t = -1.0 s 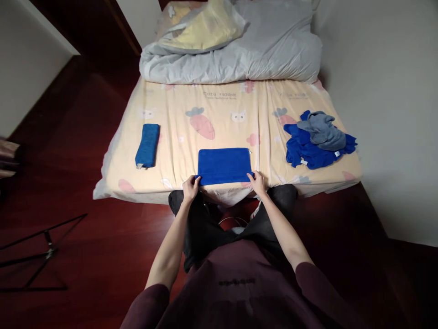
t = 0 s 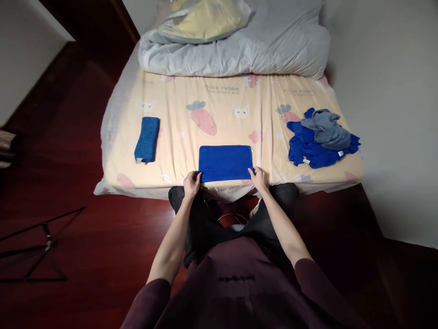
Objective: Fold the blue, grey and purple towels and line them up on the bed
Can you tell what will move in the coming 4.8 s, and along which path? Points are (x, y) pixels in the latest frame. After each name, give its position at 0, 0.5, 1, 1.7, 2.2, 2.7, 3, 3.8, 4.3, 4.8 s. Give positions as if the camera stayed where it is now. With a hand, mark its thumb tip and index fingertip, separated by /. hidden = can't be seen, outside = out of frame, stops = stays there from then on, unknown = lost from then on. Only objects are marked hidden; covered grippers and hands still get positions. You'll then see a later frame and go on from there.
royal blue towel: (225, 163) (226, 163) (226, 161) (226, 162) (226, 167) (226, 168) (226, 168) (227, 173) stops
left hand: (200, 173)/(199, 174) (211, 182)/(214, 173) (208, 178)/(216, 168) (201, 172)/(200, 169) (200, 172)/(198, 169) (200, 173)/(200, 168) (206, 176)/(210, 171) (199, 185)/(207, 174) (202, 177)/(202, 174) (200, 175)/(197, 170)
right hand: (249, 168)/(250, 170) (243, 177)/(238, 171) (244, 177)/(236, 169) (247, 170)/(249, 169) (249, 169)/(255, 175) (249, 171)/(250, 166) (246, 176)/(241, 172) (253, 183)/(244, 174) (251, 178)/(247, 171) (250, 172)/(250, 172)

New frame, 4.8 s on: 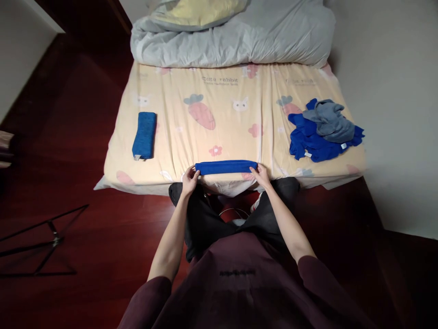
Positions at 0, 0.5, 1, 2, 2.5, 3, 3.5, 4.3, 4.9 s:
royal blue towel: (226, 167) (226, 168) (223, 166) (214, 162) (131, 136) (112, 139) (112, 138) (112, 133) (143, 133)
left hand: (200, 170)/(197, 166) (199, 169)/(196, 165) (195, 169)/(194, 168) (207, 155)/(205, 156) (151, 135)/(147, 128) (133, 141)/(119, 130) (135, 142)/(121, 131) (129, 156)/(79, 140) (169, 158)/(172, 154)
right hand: (250, 167)/(250, 167) (250, 163)/(251, 161) (248, 162)/(244, 156) (228, 167)/(226, 157) unknown

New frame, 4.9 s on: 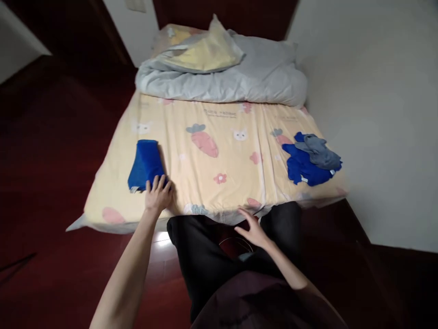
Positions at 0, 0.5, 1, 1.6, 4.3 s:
grey towel: (319, 152) (319, 152) (315, 152) (276, 207) (243, 240)
left hand: (173, 189)/(175, 184) (202, 214)/(204, 201) (239, 260)/(242, 253) (262, 248)/(265, 234) (72, 260)/(88, 244)
right hand: (237, 227)/(237, 209) (328, 173)/(325, 168) (318, 167)/(314, 164) (278, 252)/(279, 255) (327, 195)/(326, 197)

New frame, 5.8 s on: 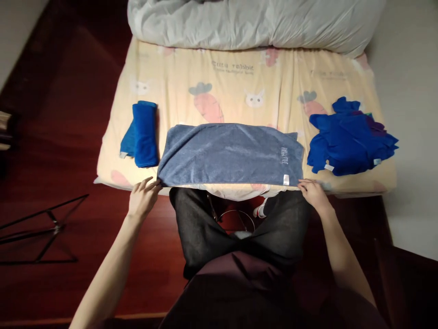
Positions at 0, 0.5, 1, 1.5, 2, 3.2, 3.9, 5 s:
left hand: (159, 190)/(163, 190) (172, 136)/(171, 131) (171, 122)/(169, 122) (185, 134)/(180, 123) (178, 158)/(173, 146) (195, 151)/(189, 139) (216, 157)/(213, 144) (226, 134)/(222, 124)
right hand: (300, 185)/(296, 188) (299, 137)/(299, 134) (294, 132)/(293, 131) (270, 141)/(271, 129) (279, 161)/(281, 147) (283, 140)/(284, 134) (275, 151)/(277, 139) (247, 136)/(248, 126)

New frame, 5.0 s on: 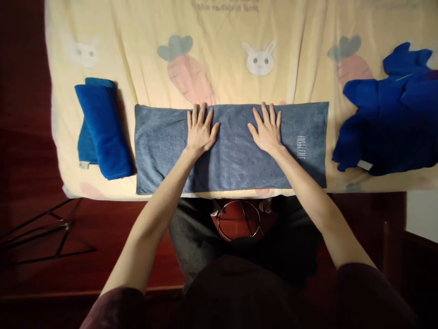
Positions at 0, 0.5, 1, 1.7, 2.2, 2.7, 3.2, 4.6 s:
grey towel: (231, 149) (231, 149) (229, 151) (229, 151) (229, 150) (226, 158) hidden (232, 139)
left hand: (220, 124)/(214, 108) (216, 178)/(215, 162) (237, 196)/(245, 188) (244, 203)/(247, 199) (240, 185)/(239, 200) (171, 211)/(185, 215) unknown
right hand: (251, 124)/(252, 107) (293, 143)/(294, 125) (227, 108)/(231, 104) (226, 108)/(230, 102) (225, 109)/(228, 100) (235, 19)/(252, 22) unknown

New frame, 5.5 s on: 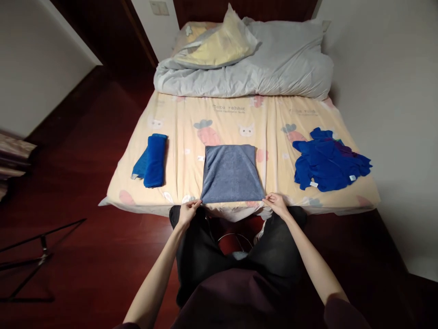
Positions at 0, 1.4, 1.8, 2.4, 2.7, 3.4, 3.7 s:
left hand: (203, 200)/(201, 203) (208, 147)/(209, 147) (209, 146)/(209, 146) (210, 143)/(209, 142) (217, 154)/(215, 146) (223, 171)/(222, 161) (216, 188)/(215, 176)
right hand: (261, 200)/(267, 200) (248, 149)/(249, 146) (248, 147)/(250, 145) (246, 142)/(248, 141) (241, 155)/(240, 147) (235, 176)/(235, 163) (244, 185)/(243, 172)

